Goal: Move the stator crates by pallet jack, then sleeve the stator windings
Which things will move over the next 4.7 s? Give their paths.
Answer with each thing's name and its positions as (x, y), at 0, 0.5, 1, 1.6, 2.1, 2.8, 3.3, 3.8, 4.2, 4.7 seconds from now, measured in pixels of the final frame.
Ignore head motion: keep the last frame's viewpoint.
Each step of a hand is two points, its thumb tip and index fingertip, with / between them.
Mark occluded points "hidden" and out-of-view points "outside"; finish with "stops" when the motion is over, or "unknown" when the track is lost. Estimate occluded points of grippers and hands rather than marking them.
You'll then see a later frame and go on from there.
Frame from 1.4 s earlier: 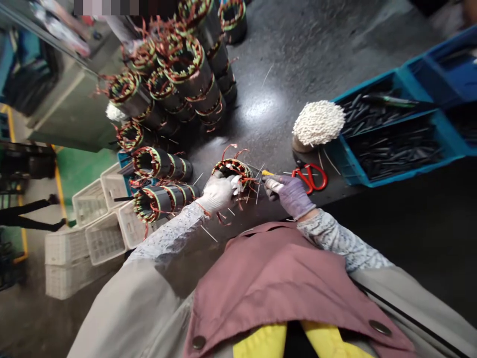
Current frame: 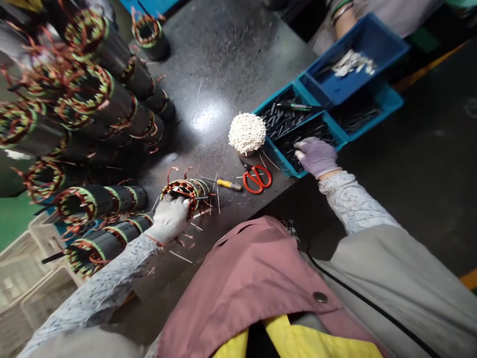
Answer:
left hand: (188, 216)/(188, 205) (199, 216)/(195, 206) (201, 215)/(197, 206) (193, 214)/(191, 207) (199, 216)/(197, 205) (199, 215)/(197, 206) (201, 215)/(197, 206) (201, 215)/(197, 208) (200, 215)/(197, 208) (199, 218)/(198, 208)
right hand: (297, 153)/(292, 150) (295, 143)/(292, 147) (212, 200)/(213, 201) (242, 181)/(237, 179) unknown

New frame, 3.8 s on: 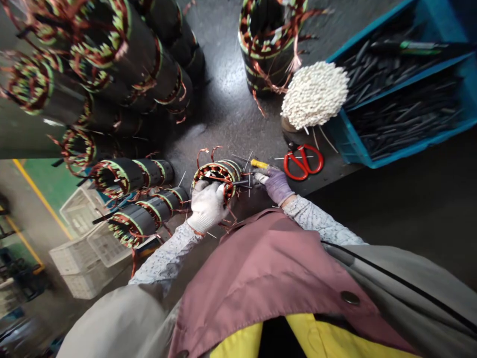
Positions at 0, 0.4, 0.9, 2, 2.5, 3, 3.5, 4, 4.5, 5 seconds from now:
left hand: (231, 198)/(226, 190) (230, 199)/(226, 190) (228, 202)/(226, 190) (203, 180)/(209, 168) (218, 173)/(213, 166) (212, 179)/(213, 176) (205, 185)/(205, 163) (212, 186)/(218, 183) (214, 187)/(217, 189) (209, 187)/(209, 180)
right hand: (251, 173)/(249, 171) (247, 172)/(247, 174) (237, 173)/(243, 178) (242, 173)/(235, 166) (234, 184)/(222, 176) (233, 189)/(222, 177) (231, 189)/(222, 180) stops

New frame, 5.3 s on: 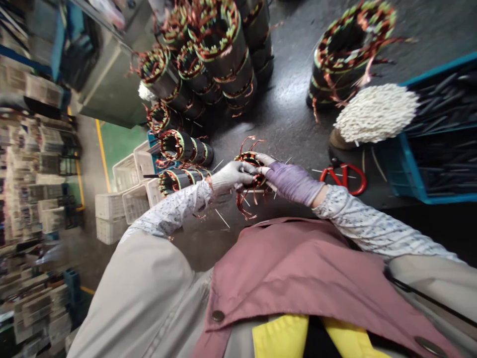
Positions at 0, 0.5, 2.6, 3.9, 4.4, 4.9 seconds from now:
copper-wound stator: (250, 172) (249, 172) (164, 187) (158, 186) stops
copper-wound stator: hidden hidden (250, 180) (250, 180) (254, 173) (261, 173)
left hand: (254, 183)/(258, 178) (250, 182)/(251, 180) (226, 200)/(228, 206) outside/(473, 141) (248, 184)/(252, 173) (262, 176)/(261, 162)
right hand: (266, 180)/(255, 170) (262, 185)/(257, 173) (176, 195)/(179, 198) outside unknown

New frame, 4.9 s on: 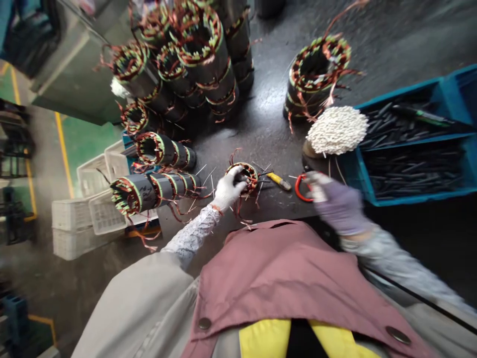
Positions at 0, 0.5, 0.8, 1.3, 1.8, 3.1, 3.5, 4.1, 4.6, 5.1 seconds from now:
copper-wound stator: (242, 179) (244, 181) (240, 179) (243, 178) (242, 179) (239, 183) (234, 178) (214, 168) (203, 171) (203, 171)
left hand: (243, 182)/(242, 168) (249, 177)/(254, 172) (232, 171)/(234, 160) (247, 184)/(242, 186) (243, 184)/(242, 184) (233, 181)/(232, 182) unknown

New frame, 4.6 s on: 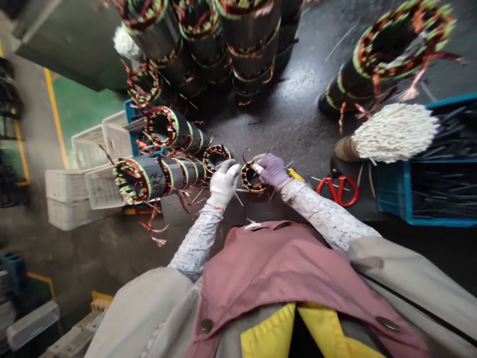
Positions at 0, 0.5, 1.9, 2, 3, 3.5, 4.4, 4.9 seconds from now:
yellow-handled pick tool: (296, 176) (296, 176) (296, 176) (296, 176) (296, 176) (296, 176) (294, 187) (308, 198)
copper-wound stator: (254, 177) (256, 177) (253, 179) (258, 178) (214, 156) stops
stack of wound stators: (384, 58) (384, 58) (384, 58) (384, 58) (384, 58) (370, 70) (261, 162) (262, 179)
left hand: (239, 174)/(240, 165) (258, 177)/(255, 179) unknown
right hand: (253, 169)/(252, 168) (264, 187)/(261, 177) (245, 159)/(242, 156) (254, 171)/(249, 161) (251, 148)/(250, 136) unknown

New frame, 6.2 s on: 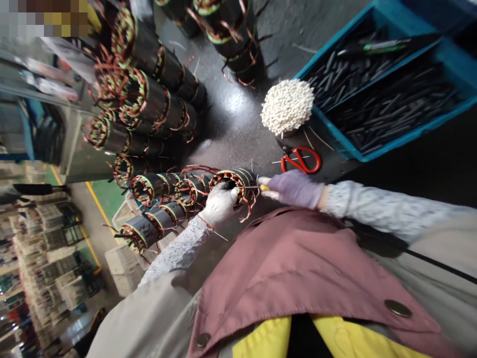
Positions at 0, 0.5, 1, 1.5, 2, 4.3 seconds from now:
yellow-handled pick tool: (265, 188) (279, 189) (273, 187) (266, 177) (277, 184) (277, 181)
stack of wound stators: (233, 188) (228, 187) (232, 185) (228, 184) (227, 187) (209, 177)
stack of wound stators: (233, 36) (233, 36) (233, 36) (233, 36) (233, 36) (211, 82)
left hand: (242, 205)/(237, 196) (234, 203)/(233, 193) (230, 204)/(229, 193) (227, 204)/(227, 195) (227, 204)/(227, 194) (199, 111)/(199, 102)
right hand: (262, 192)/(259, 182) (269, 194)/(268, 183) (267, 189)/(268, 181) (264, 184)/(268, 178) (266, 187)/(270, 181) (272, 185)/(270, 182)

